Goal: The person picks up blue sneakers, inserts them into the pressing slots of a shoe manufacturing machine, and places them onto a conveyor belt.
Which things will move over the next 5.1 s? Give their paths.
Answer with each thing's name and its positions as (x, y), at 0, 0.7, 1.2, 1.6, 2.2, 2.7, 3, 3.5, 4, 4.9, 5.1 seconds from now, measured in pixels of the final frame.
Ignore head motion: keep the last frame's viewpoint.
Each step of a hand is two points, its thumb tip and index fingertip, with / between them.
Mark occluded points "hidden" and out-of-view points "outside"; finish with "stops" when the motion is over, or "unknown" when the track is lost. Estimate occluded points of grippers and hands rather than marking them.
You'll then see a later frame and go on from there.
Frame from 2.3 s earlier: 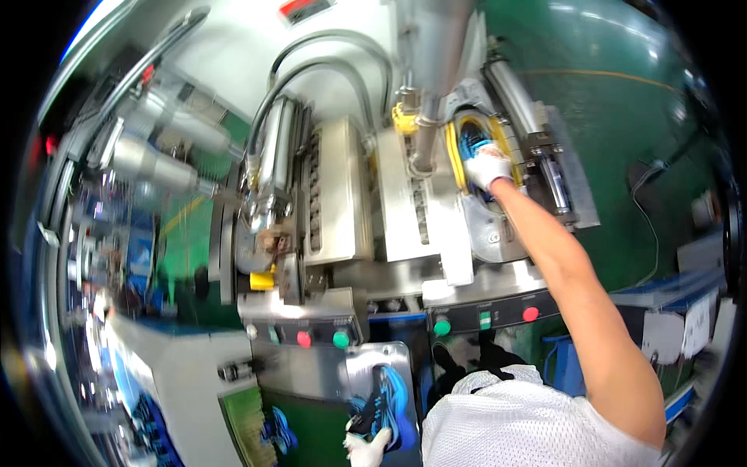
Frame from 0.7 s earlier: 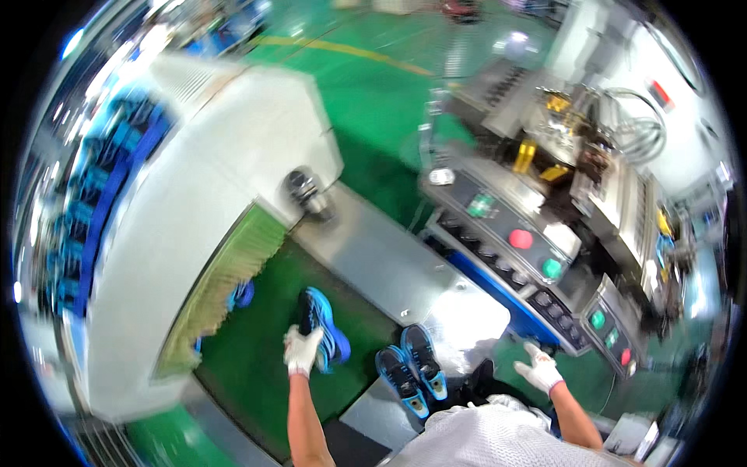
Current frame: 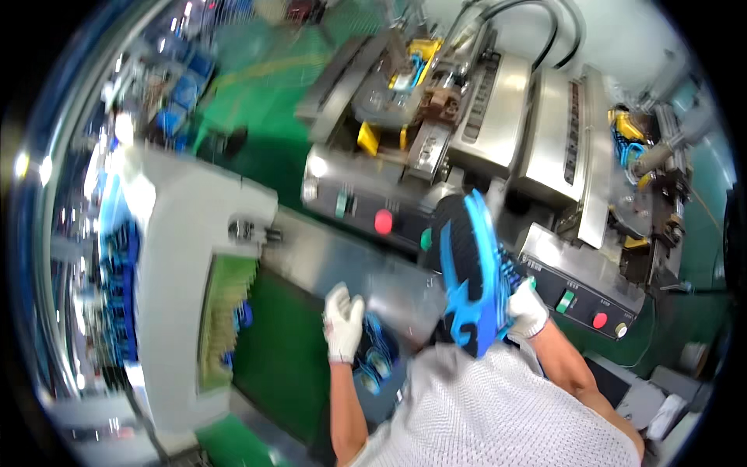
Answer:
black and blue sneaker: (378, 347) (378, 345) (376, 363) (368, 359) stops
black and blue sneaker: (473, 274) (495, 292) (485, 289) (473, 276) (507, 272) (530, 274) (529, 272) (526, 239) (545, 252) (414, 96) (454, 102)
black and blue sneaker: (409, 74) (409, 74) (409, 74) (409, 74) (409, 74) (409, 74) (409, 74) (409, 74) (431, 90) (365, 334) (368, 334)
left hand: (360, 298)/(342, 284) (380, 326)/(353, 306) (366, 338)/(338, 326) (372, 342)/(351, 331) (382, 329)/(367, 316) (405, 326)/(390, 313) (403, 315)/(390, 305) (398, 141)/(389, 117) (434, 87)/(415, 72) (380, 344)/(363, 343) (397, 339)/(372, 333)
right hand: (497, 300)/(482, 267) (521, 330)/(490, 285) (510, 332)/(485, 285) (499, 305)/(480, 277) (530, 306)/(511, 271) (547, 310)/(523, 272) (552, 308)/(534, 276) (545, 287)/(534, 248) (559, 286)/(558, 264) (414, 87)/(417, 85) (444, 87)/(452, 85)

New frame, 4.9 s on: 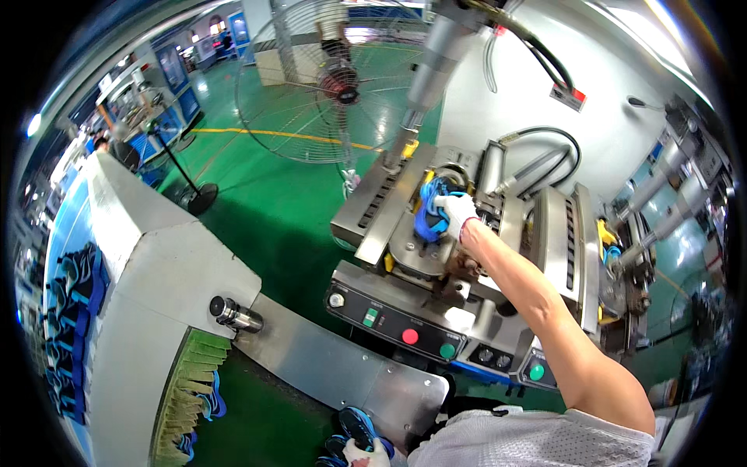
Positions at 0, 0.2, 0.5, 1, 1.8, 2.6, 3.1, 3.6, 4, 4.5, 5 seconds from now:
black and blue sneaker: (612, 252) (612, 252) (612, 252) (612, 252) (612, 252) (612, 252) (612, 252) (583, 283) (589, 280) (576, 275) (385, 433)
black and blue sneaker: (434, 210) (453, 215) (449, 205) (438, 197) stops
black and blue sneaker: (187, 444) (187, 444) (187, 444) (187, 444) (194, 441) (297, 450) (544, 417) (605, 404) (609, 383) (570, 277) (574, 278)
left hand: (374, 440)/(354, 439) (390, 434)/(364, 430) (380, 437)/(355, 440) (387, 435)/(357, 437) (185, 443)/(181, 443) (302, 454)/(295, 449) (534, 387)/(550, 366) (569, 285)/(555, 270) (570, 274)/(565, 271) (461, 418)/(444, 393) (383, 440)/(355, 444)
right hand: (434, 201)/(437, 199) (447, 200)/(452, 198) (443, 195)/(447, 193) (436, 322)/(437, 282) (394, 447)/(400, 420) (359, 463)/(356, 433) (540, 428)/(534, 412) (590, 423)/(583, 425) (593, 405)/(591, 404) (568, 270)/(570, 272) (569, 276)/(577, 271)

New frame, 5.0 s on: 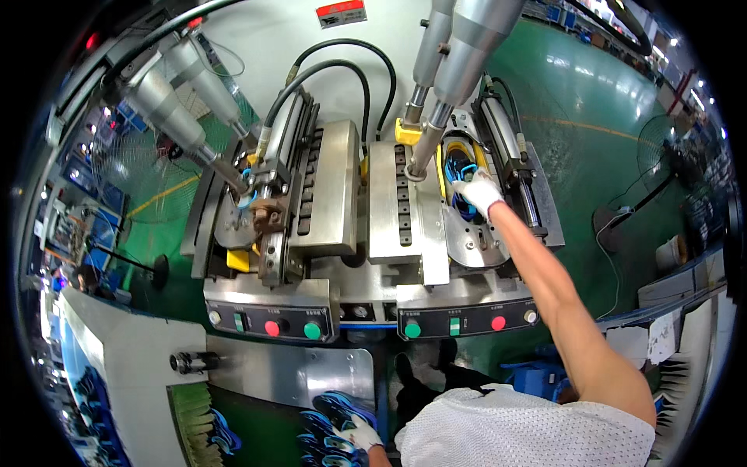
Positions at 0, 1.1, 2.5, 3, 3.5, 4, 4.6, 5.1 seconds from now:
black and blue sneaker: (341, 413) (355, 400) (655, 424) hidden hidden hidden hidden hidden
black and blue sneaker: (246, 193) (246, 193) (246, 193) (246, 193) (246, 193) (246, 193) (246, 193) (271, 193)
black and blue sneaker: (321, 425) (330, 420) (660, 370) hidden hidden hidden hidden hidden
black and blue sneaker: (463, 182) (479, 154) stops
black and blue sneaker: (224, 434) (224, 434) (224, 434) (224, 434) (237, 435) (289, 423) (364, 334) (389, 287)
left hand: (353, 417)/(331, 429) (349, 426)/(325, 422) (585, 391)/(592, 373) (280, 442)/(272, 441) (239, 431)/(227, 433) (286, 434)/(274, 427) (257, 357)/(242, 341) (278, 215)/(267, 192)
right hand: (453, 183)/(470, 172) (367, 404)/(384, 389) (624, 396)/(634, 389) (502, 383)/(504, 378) (484, 385)/(492, 372) (361, 402)/(371, 389) (394, 356)/(376, 329) (410, 322)/(399, 284)

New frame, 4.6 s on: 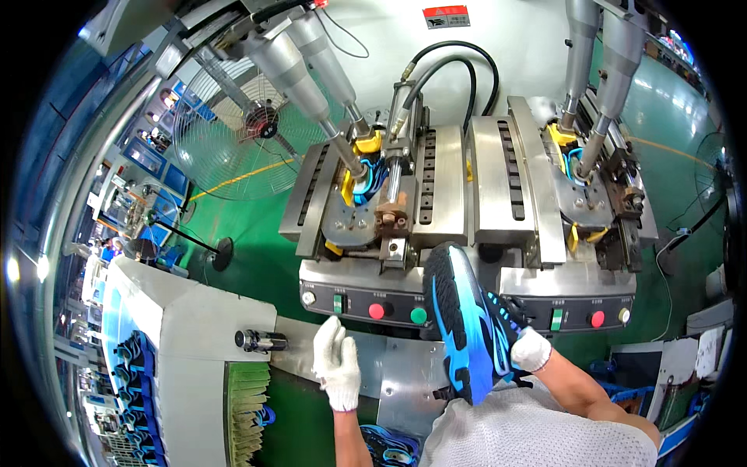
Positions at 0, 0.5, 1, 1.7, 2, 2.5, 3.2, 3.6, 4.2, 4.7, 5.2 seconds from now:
black and blue sneaker: (370, 177) (379, 178) (369, 178) (387, 405) (390, 415) (378, 427) stops
black and blue sneaker: (469, 323) (500, 281) (488, 273) (403, 183) (393, 188) (360, 177) stops
black and blue sneaker: hidden hidden hidden hidden hidden hidden hidden (247, 419) (255, 432) (316, 427) (416, 398)
left hand: (350, 337)/(338, 319) (383, 203)/(373, 179) (368, 184)/(352, 165) (394, 415)/(375, 418) (405, 412)/(383, 422) (347, 443)/(337, 443) (346, 439)/(342, 436) (241, 424)/(240, 427) (252, 440)/(245, 441) (323, 431)/(317, 427) (420, 388)/(414, 366)
right hand: (495, 347)/(479, 321) (520, 313)/(506, 279) (498, 293)/(497, 283) (396, 180)/(402, 178) (384, 180)/(389, 180) (432, 311)/(414, 279) (394, 445)/(396, 419) (472, 364)/(480, 346) (509, 391)/(521, 379) (396, 417)/(398, 393) (426, 392)/(441, 366)

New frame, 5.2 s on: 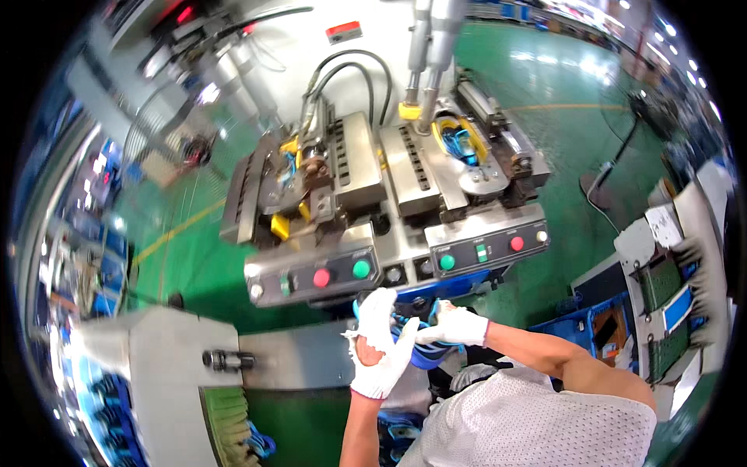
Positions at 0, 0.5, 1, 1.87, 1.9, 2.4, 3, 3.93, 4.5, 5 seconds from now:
black and blue sneaker: (400, 420) (400, 420) (400, 420) (400, 420) (400, 420) (400, 420) (364, 409) (673, 279) (683, 273) (683, 273)
black and blue sneaker: (459, 144) (459, 144) (461, 144) (385, 405) (386, 402) (385, 392) (380, 385) (684, 353) (706, 305) hidden
black and blue sneaker: (411, 333) (557, 226) (563, 209) (448, 150) (455, 149) (464, 123) stops
left hand: (409, 321)/(394, 297) (468, 159)/(444, 148) (453, 142)/(447, 143) (389, 408)/(367, 426) (391, 409)/(370, 427) (412, 414)/(389, 422) (388, 411)/(364, 423) (656, 303)/(659, 270) (628, 320)/(636, 312) (516, 371)/(516, 343)
right hand: (417, 341)/(419, 317) (559, 250)/(555, 256) (567, 243)/(565, 245) (442, 155)/(451, 155) (442, 155)/(452, 154) (457, 272)/(438, 243) (396, 391)/(401, 371) (667, 360)/(665, 377) (649, 292)/(650, 275) (473, 360)/(461, 361)

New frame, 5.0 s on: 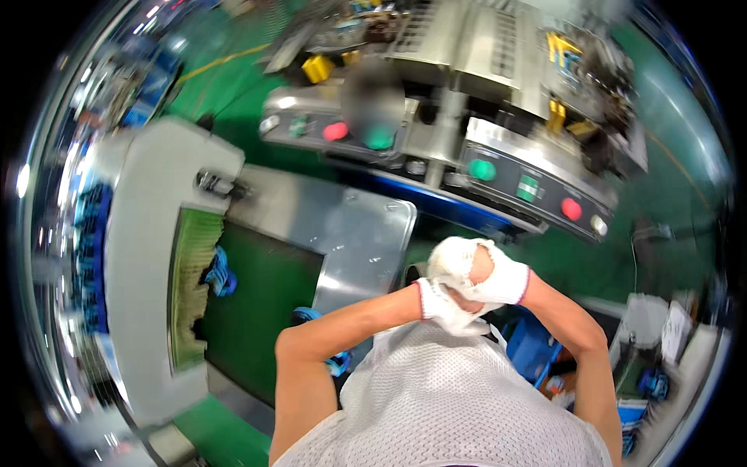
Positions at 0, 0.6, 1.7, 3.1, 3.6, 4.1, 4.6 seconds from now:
black and blue sneaker: (363, 22) (363, 22) (363, 22) (317, 240) (336, 282) (322, 303) (322, 303)
black and blue sneaker: (218, 274) (209, 254) (360, 145) (400, 46) (401, 29) (365, 38) hidden
left hand: (483, 327)/(500, 301) (231, 250)/(226, 253) (321, 133)/(304, 106) (327, 252)/(308, 256) (354, 293)/(335, 301) (316, 287)/(293, 291) (200, 322)/(198, 327)
right hand: (453, 289)/(441, 281) (380, 235)/(373, 222) (400, 169)/(379, 158) (395, 43)/(398, 45) (376, 30)/(380, 34) (419, 166)/(399, 128) (317, 267)/(303, 245)

